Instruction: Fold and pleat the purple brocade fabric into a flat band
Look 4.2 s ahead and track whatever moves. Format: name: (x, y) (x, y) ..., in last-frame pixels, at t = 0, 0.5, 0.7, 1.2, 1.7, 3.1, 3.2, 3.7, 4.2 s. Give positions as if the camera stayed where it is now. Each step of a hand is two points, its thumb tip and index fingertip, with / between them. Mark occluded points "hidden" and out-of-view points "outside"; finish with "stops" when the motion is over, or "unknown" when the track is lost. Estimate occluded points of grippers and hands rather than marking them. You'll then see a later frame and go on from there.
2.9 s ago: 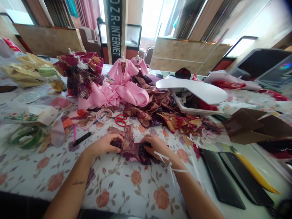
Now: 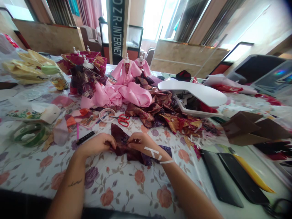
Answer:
purple brocade fabric: (137, 153) (137, 153) (138, 149) (140, 146) (139, 149) (139, 147) (140, 147) (139, 148) (137, 151)
left hand: (111, 149)/(116, 151) (114, 148)/(116, 148) (117, 140)/(117, 141) (119, 133)/(117, 134) (118, 135)/(117, 133) (116, 126)/(118, 124) (129, 134)/(132, 133) (132, 135)/(135, 134) (129, 132)/(131, 132)
right hand: (129, 145)/(128, 145) (133, 146)/(132, 148) (138, 140)/(137, 141) (142, 132)/(142, 132) (139, 138)/(136, 137) (138, 130)/(139, 132) (137, 130)/(138, 132) (135, 132)/(137, 135) (132, 136)/(133, 135)

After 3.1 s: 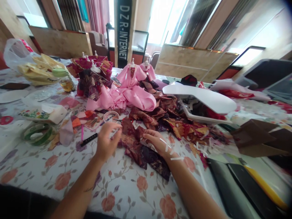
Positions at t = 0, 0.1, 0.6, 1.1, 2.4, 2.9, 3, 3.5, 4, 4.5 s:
purple brocade fabric: (142, 152) (143, 153) (142, 153) (140, 156) (138, 155) (136, 151) (136, 151) (137, 149) (140, 149) (145, 149)
left hand: (119, 130)/(122, 127) (132, 138)/(136, 138) (135, 139)/(139, 138) (132, 136)/(134, 137) (126, 141)/(126, 142) (105, 143)/(111, 137) (107, 140)/(112, 138) (120, 134)/(118, 135) (130, 139)/(126, 140) (130, 138)/(125, 138)
right hand: (142, 134)/(142, 136) (140, 134)/(141, 137) (138, 136)/(140, 140) (135, 140)/(136, 140) (129, 141)/(130, 142) (132, 137)/(132, 140) (132, 137)/(131, 139) (134, 157)/(133, 133) (141, 157)/(136, 143) (135, 156)/(132, 142)

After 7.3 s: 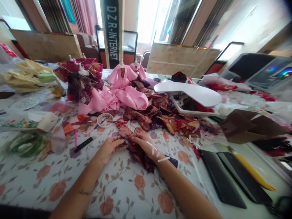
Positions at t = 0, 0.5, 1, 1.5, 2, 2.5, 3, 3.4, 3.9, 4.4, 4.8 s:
purple brocade fabric: (142, 155) (143, 157) (142, 158) (143, 157) (142, 156) (139, 161) (136, 168) (134, 167) (132, 168) (133, 171) (135, 159)
left hand: (124, 140)/(126, 139) (126, 139)/(125, 139) (128, 139)/(126, 138) (127, 142)/(127, 141) (128, 141)/(127, 141) (125, 147)/(124, 148) (126, 141)/(124, 142) (122, 144)/(121, 145) (119, 146)/(120, 146) (119, 153)/(119, 153) (117, 141)/(118, 140)
right hand: (130, 138)/(130, 139) (130, 141)/(130, 142) (129, 145)/(131, 145) (132, 147)/(132, 149) (131, 138)/(132, 144) (125, 136)/(123, 132) (132, 139)/(132, 138) (127, 142)/(122, 141) (125, 140)/(124, 139) (127, 146)/(128, 143) (122, 126)/(122, 128)

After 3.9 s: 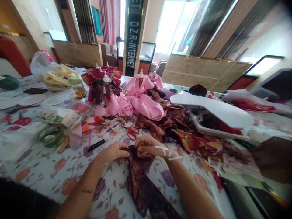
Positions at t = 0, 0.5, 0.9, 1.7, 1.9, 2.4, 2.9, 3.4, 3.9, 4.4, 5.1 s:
purple brocade fabric: (142, 181) (144, 185) (147, 173) (148, 181) (148, 182) (147, 183) (147, 181) stops
left hand: (130, 155)/(131, 155) (130, 162)/(130, 162) (129, 149)/(129, 147) (131, 155)/(134, 154) (132, 153)/(133, 152) (132, 150)/(129, 150) (131, 150)/(129, 150) (128, 149)/(126, 149) (128, 150)/(125, 149) (128, 150)/(124, 150) (129, 150)/(127, 148)
right hand: (138, 150)/(136, 148) (140, 156)/(140, 153) (137, 135)/(136, 136) (142, 149)/(142, 146) (141, 152)/(138, 147) (136, 148)/(143, 150) (135, 145)/(133, 138) (134, 145)/(132, 137) (134, 148)/(133, 137) (135, 142)/(133, 138) (134, 147)/(134, 145)

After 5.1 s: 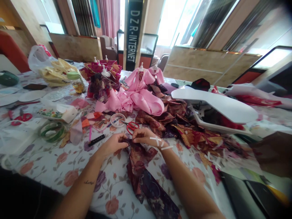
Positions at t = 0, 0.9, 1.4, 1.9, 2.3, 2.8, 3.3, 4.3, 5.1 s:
left hand: (129, 144)/(127, 142) (131, 143)/(130, 142) (131, 142)/(130, 140) (131, 141)/(129, 143) (131, 140)/(130, 143) (131, 140)/(129, 143) (132, 138)/(130, 141) (132, 142)/(132, 142) (132, 139)/(130, 141)
right hand: (133, 142)/(133, 140) (129, 139)/(131, 140) (129, 137)/(132, 139) (130, 137)/(131, 139) (132, 135)/(134, 136) (132, 141)/(133, 139) stops

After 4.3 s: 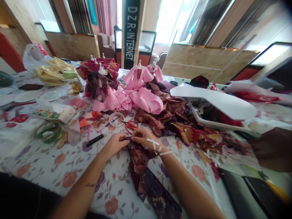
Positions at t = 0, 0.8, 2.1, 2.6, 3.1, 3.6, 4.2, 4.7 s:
purple brocade fabric: (146, 172) (146, 171) (145, 175) (145, 169) (146, 170) (158, 147) stops
left hand: (131, 141)/(131, 141) (131, 138)/(129, 140) (133, 143)/(131, 144) (130, 134)/(127, 139) (132, 134)/(127, 139) (139, 144)/(135, 146) (138, 143)/(134, 146) (138, 144)/(137, 145)
right hand: (130, 138)/(133, 139) (130, 139)/(133, 135) (129, 139)/(132, 141) (141, 128)/(139, 131) (137, 154)/(135, 154) (148, 150)/(143, 148) (142, 147)/(142, 148) (143, 147)/(141, 150)

